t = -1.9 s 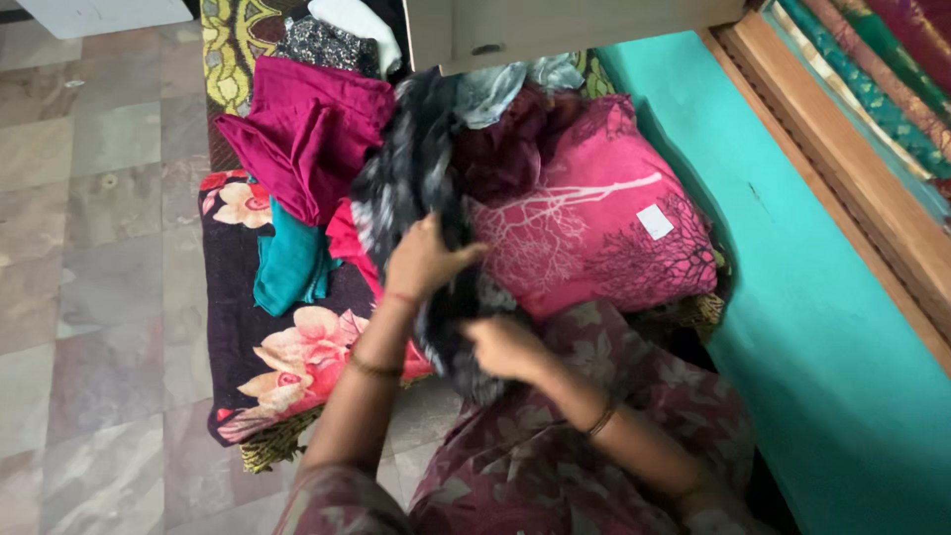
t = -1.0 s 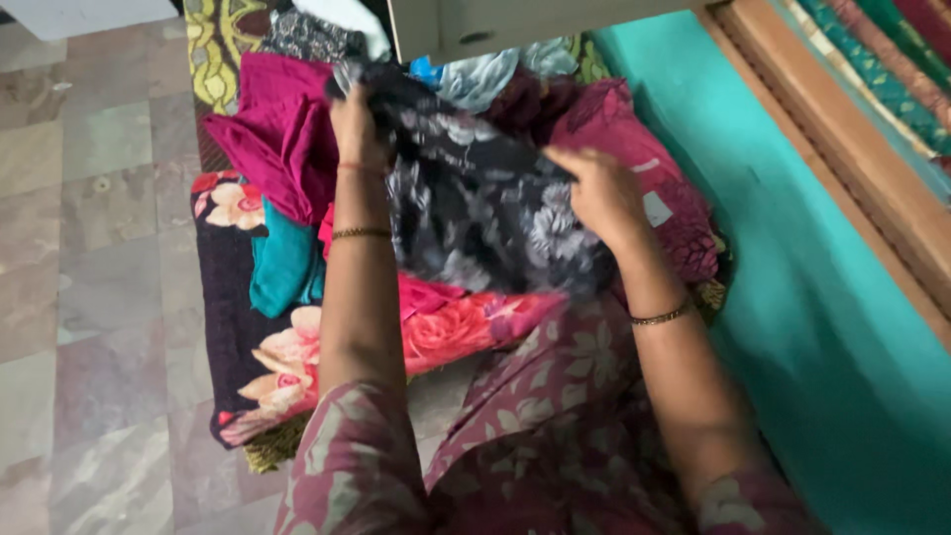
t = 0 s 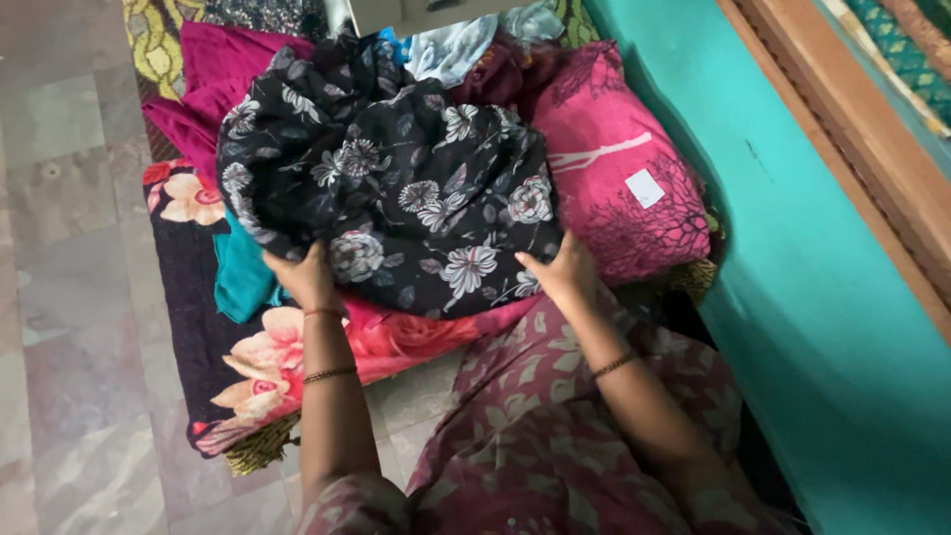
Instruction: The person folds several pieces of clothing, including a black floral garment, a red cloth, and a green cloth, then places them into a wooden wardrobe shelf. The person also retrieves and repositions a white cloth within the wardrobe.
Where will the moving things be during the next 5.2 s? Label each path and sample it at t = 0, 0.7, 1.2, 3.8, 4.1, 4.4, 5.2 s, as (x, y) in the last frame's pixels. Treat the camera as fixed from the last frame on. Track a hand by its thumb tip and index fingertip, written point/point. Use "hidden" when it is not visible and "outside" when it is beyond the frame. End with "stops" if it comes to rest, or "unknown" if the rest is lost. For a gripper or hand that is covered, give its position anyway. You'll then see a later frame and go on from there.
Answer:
black floral garment: (394, 186) (378, 185) (372, 190) (367, 80) (507, 191) (490, 216) (504, 239)
left hand: (318, 242)/(273, 237) (488, 231)/(453, 205) (386, 264)/(370, 246) (41, 108)/(4, 68) (347, 337)/(338, 317) (380, 369)/(375, 353) (387, 408)/(384, 397)
right hand: (520, 251)/(566, 228) (483, 301)/(459, 278) (525, 198)/(538, 181) unknown

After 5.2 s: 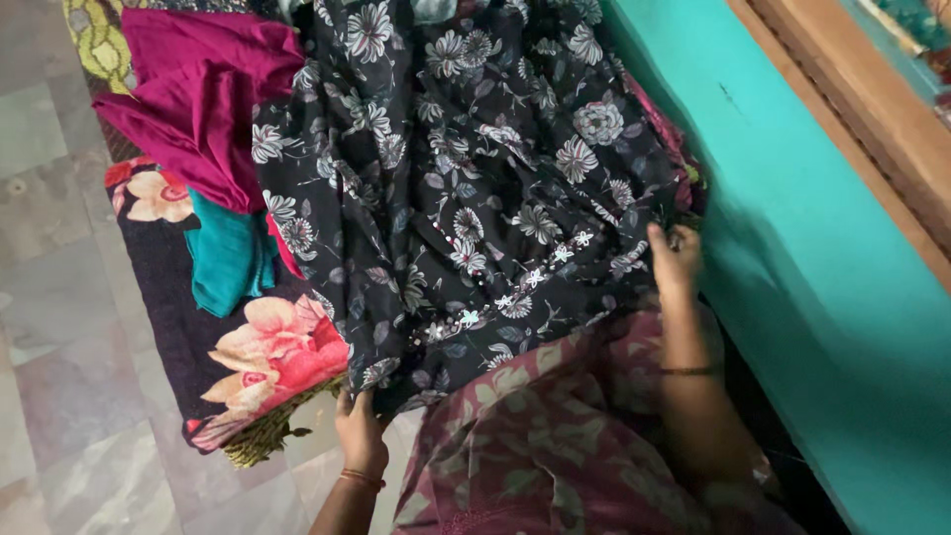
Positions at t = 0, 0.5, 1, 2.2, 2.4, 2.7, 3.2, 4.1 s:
black floral garment: (468, 201) (466, 199) (402, 192) (410, 173) (412, 173) (412, 192) (407, 187) (403, 160)
left hand: (368, 387)/(364, 377) (354, 378)/(361, 366) (340, 353)/(347, 332) (531, 340)/(517, 296) (506, 336)/(461, 277) (447, 334)/(431, 309) (409, 372)/(414, 342) (522, 310)/(513, 279)
right hand: (652, 231)/(677, 228) (674, 204)/(672, 202) (456, 304)/(454, 289) (523, 264)/(542, 250) (521, 233)/(528, 227) (505, 216)/(503, 178) (465, 315)/(453, 281) (545, 292)/(548, 288)

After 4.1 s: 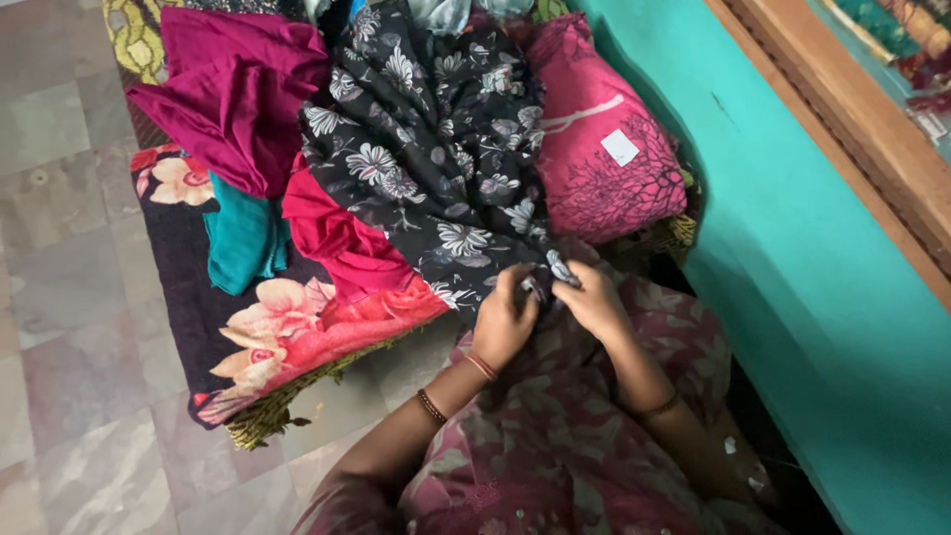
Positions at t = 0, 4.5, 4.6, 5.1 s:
black floral garment: (431, 156) (545, 131) (548, 142) (565, 154)
left hand: (534, 297)/(526, 267) (311, 228)/(323, 189) (343, 215)/(355, 185) (418, 173)/(410, 127)

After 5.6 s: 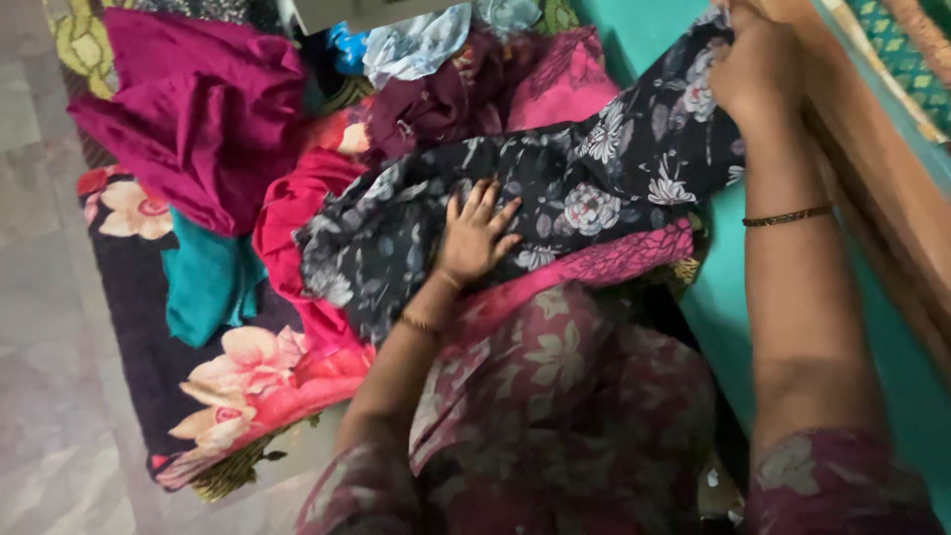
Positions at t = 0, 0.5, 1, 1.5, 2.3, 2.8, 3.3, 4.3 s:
black floral garment: (535, 193) (477, 214) (454, 232) (453, 231) (475, 224) (425, 231) (414, 246) (498, 214)
left hand: (517, 236)/(516, 197) (397, 246)/(389, 218) (397, 223)/(424, 206) (407, 249)/(360, 217) (516, 219)/(503, 178) (426, 241)/(419, 217) (382, 262)/(357, 244) (412, 230)/(360, 206)
right hand: (724, 53)/(733, 22) (611, 89)/(625, 78) (434, 205)/(435, 182) (563, 197)/(585, 186) (575, 189)/(595, 181) (425, 275)/(411, 244) (410, 301)/(412, 284) (539, 221)/(533, 220)

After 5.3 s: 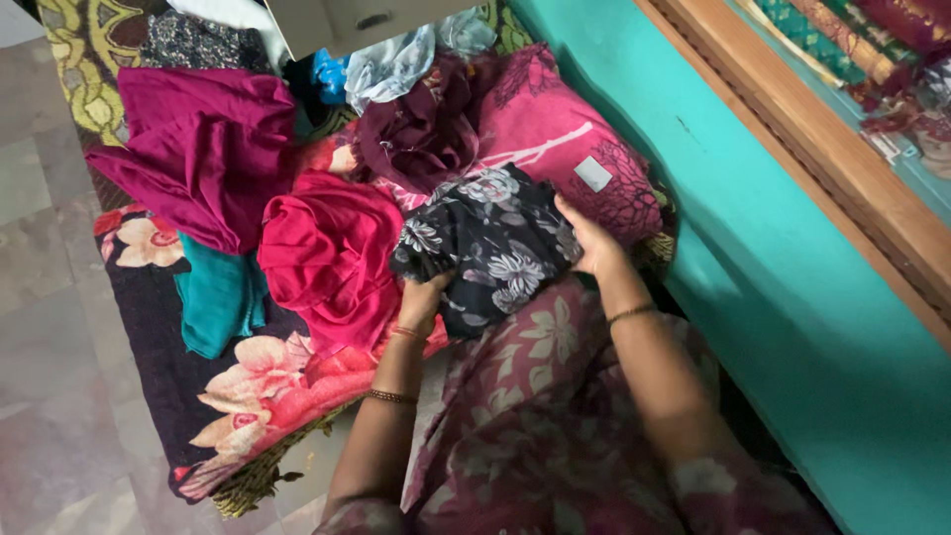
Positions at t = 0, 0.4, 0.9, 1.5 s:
black floral garment: (487, 245) (479, 258) (499, 230) (694, 218)
left hand: (453, 273)/(442, 249) (438, 256)/(418, 252) (469, 248)/(415, 202) (698, 296)/(779, 297)
right hand: (557, 198)/(539, 216) (501, 212)/(510, 217) (527, 205)/(543, 182) (690, 212)/(690, 195)

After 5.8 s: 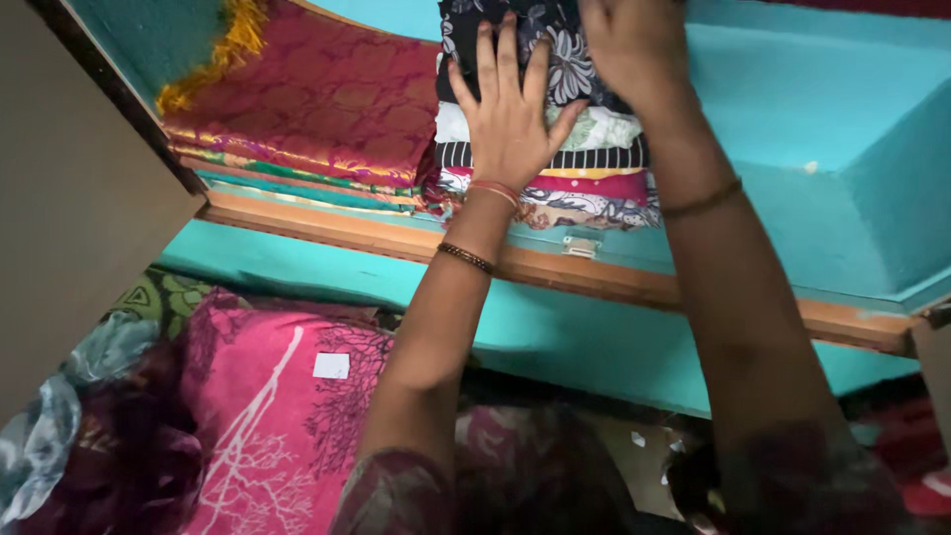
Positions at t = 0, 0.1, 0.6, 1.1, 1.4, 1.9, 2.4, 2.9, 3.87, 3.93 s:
black floral garment: (535, 52) (546, 55) (585, 91) (585, 91) (585, 91) (585, 91) (585, 91) hidden hidden hidden
left hand: (582, 100)/(541, 39) (585, 109)/(550, 51) (615, 250)/(610, 219) (668, 281)/(667, 248) (701, 302)/(700, 269) (775, 327)/(780, 296) outside outside unknown
right hand: outside/(593, 2) (622, 25)/(618, 22) (626, 230)/(627, 219) (683, 257)/(680, 247) (711, 278)/(709, 271) (792, 303)/(796, 298) outside unknown

